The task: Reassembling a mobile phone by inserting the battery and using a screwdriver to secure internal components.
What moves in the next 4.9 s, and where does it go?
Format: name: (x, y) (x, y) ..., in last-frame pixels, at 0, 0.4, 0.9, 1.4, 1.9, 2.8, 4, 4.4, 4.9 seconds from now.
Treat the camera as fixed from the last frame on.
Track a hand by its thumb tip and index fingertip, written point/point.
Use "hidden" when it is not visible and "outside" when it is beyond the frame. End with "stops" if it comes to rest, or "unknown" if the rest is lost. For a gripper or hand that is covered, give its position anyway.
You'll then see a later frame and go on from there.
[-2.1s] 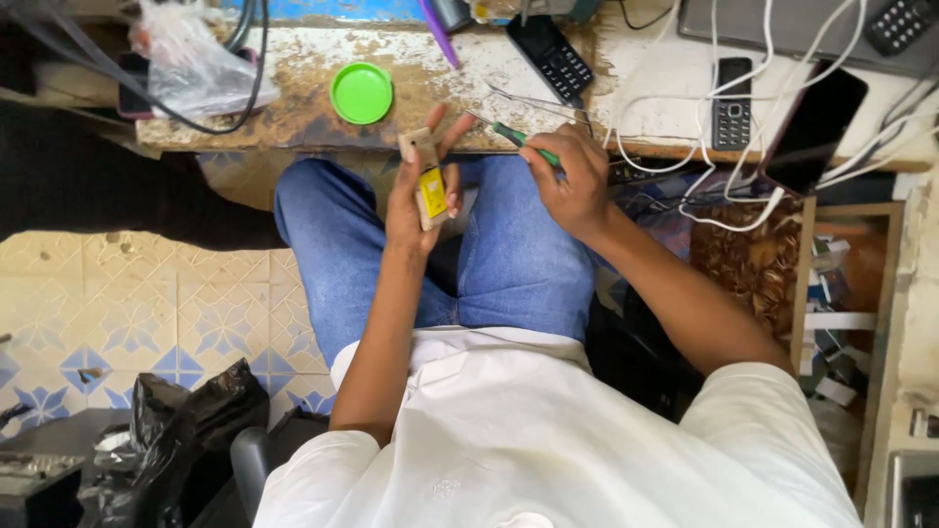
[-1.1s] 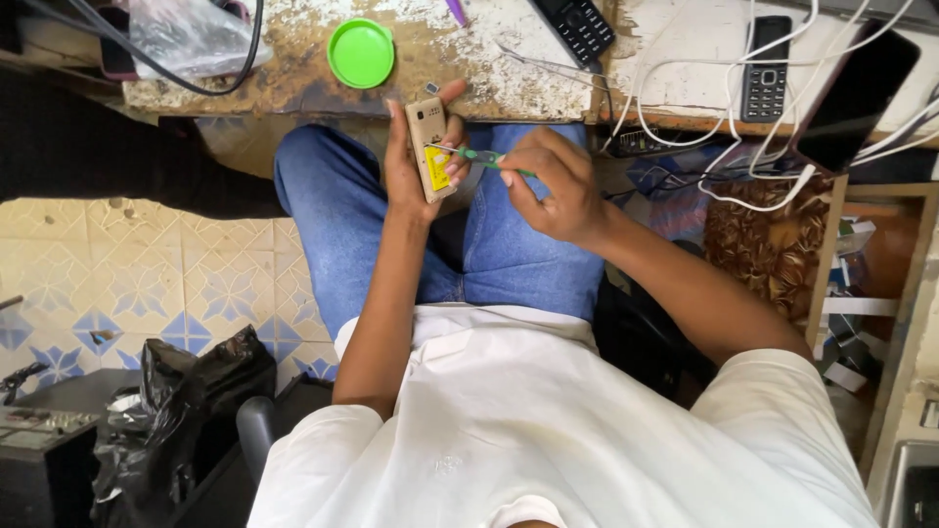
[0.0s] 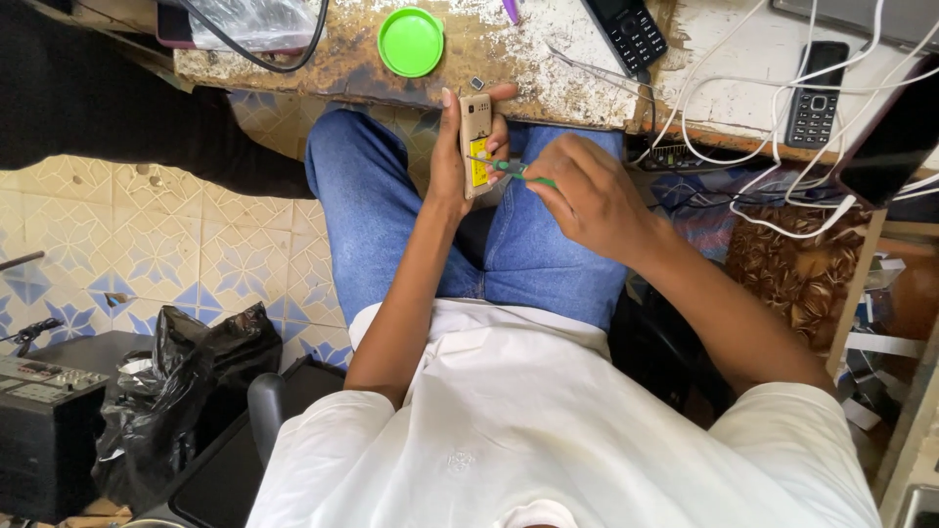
green-handled screwdriver: (522, 172) (536, 165) (540, 156) (540, 157) (538, 157) (552, 144) (564, 113) (566, 112) (572, 114)
left hand: (448, 93)/(517, 92) (454, 94)/(518, 94) (448, 96)/(516, 92) (451, 97)/(516, 92) (457, 94)/(517, 95) (436, 95)/(508, 84) stops
right hand: (527, 183)/(532, 175) (538, 174)/(543, 166) (544, 166)/(552, 153) (542, 164)/(560, 155) (535, 161)/(567, 159) (566, 157)/(568, 151) (580, 127)/(569, 124) (580, 125)/(566, 121) (580, 127)/(573, 115)

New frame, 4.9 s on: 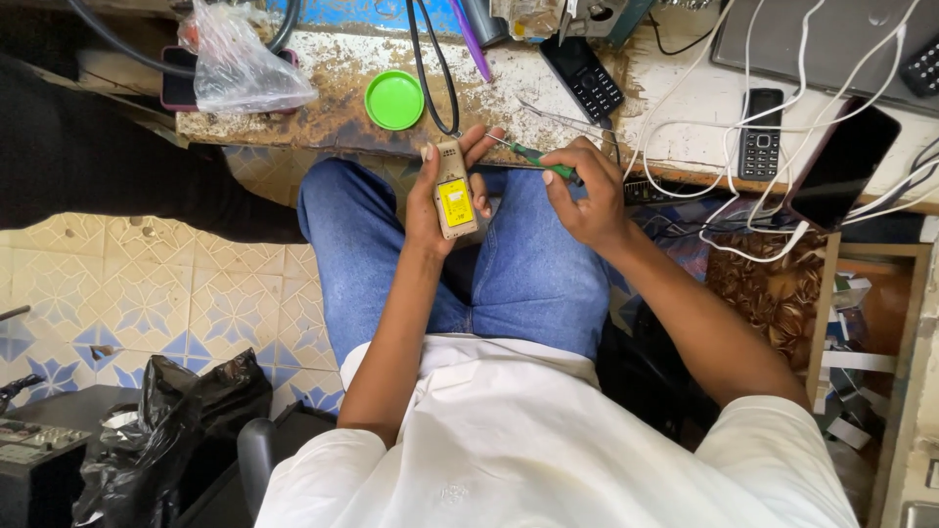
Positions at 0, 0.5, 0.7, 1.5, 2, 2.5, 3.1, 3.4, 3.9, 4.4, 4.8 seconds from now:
green-handled screwdriver: (538, 158) (536, 160) (537, 161) (558, 170) (522, 210) (520, 209) (519, 207) (517, 200) (522, 187) stops
left hand: (430, 146)/(483, 127) (447, 154)/(487, 129) (456, 156)/(487, 129) (433, 151)/(464, 114) (423, 158)/(464, 114) (434, 158)/(470, 118) (444, 160)/(476, 121) (447, 159)/(475, 120) stops
right hand: (547, 169)/(540, 159) (547, 169)/(541, 162) (547, 167)/(541, 160) (566, 179)/(565, 173) (529, 213)/(527, 209) (527, 213)/(530, 213) (524, 210)/(528, 211) (520, 208)/(521, 199) (519, 197)/(531, 179) (522, 192)/(541, 184) (522, 187)/(543, 182)

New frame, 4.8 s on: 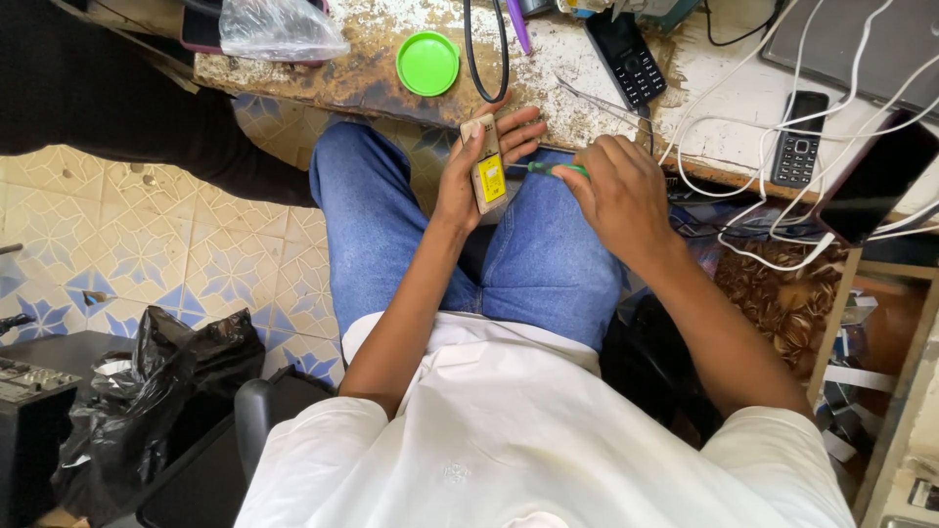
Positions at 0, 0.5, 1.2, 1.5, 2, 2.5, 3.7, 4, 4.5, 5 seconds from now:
gold and black keypad phone: (487, 164) (485, 166) (485, 163) (485, 163) (484, 167) (484, 165) (476, 165) (479, 167) (487, 192) (504, 216)
green-handled screwdriver: (558, 169) (557, 168) (557, 166) (558, 165) (559, 170) (558, 169) (565, 107) stops
left hand: (478, 127)/(508, 90) (478, 128)/(508, 93) (478, 125)/(506, 91) (480, 125)/(506, 90) (477, 126)/(507, 93) (476, 125)/(505, 92) (430, 121)/(495, 98) (434, 122)/(499, 92) (451, 136)/(535, 106) (495, 185)/(562, 148)
right hand: (556, 171)/(577, 168) (553, 177)/(569, 156) (560, 171)/(581, 164) (561, 172)/(571, 160) (556, 173)/(577, 169) (556, 171)/(576, 172) (579, 131)/(576, 119) (543, 156)/(543, 145) (547, 192)/(541, 148) (532, 207)/(530, 185)

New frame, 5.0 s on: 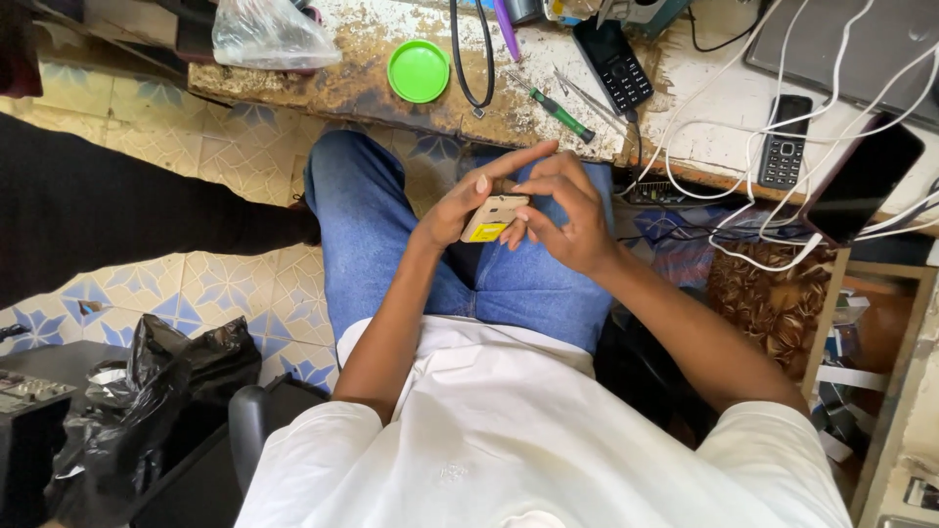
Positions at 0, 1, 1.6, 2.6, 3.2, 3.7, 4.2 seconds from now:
gold and black keypad phone: (493, 217) (514, 179) (512, 175) (514, 146) (522, 160) stops
left hand: (483, 186)/(549, 150) (524, 177)/(532, 151) (496, 166)/(497, 143) (486, 135)/(497, 98) (505, 139)/(514, 117) (492, 136)/(511, 115) (489, 134)/(506, 115)
right hand: (520, 208)/(518, 186) (532, 184)/(546, 155) (520, 187)/(532, 175) (524, 178)/(510, 142) (531, 174)/(508, 168) stops

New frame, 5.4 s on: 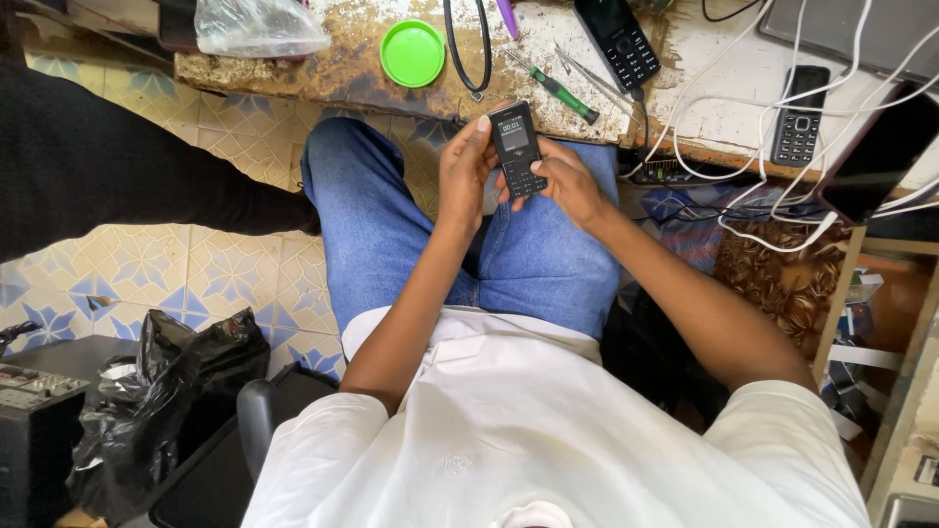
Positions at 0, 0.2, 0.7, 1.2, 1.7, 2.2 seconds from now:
gold and black keypad phone: (519, 150) (519, 150) (518, 150) (511, 158) (459, 155) (458, 159)
left hand: (487, 122)/(505, 105) (487, 121)/(505, 104) (487, 121)/(506, 107) (478, 124)/(528, 115) (418, 128)/(483, 117) (424, 130)/(489, 124)
right hand: (531, 169)/(504, 156) (531, 170)/(504, 156) (534, 167)/(505, 157) (527, 170)/(498, 167) (570, 107)/(567, 107) (567, 66)/(578, 52)

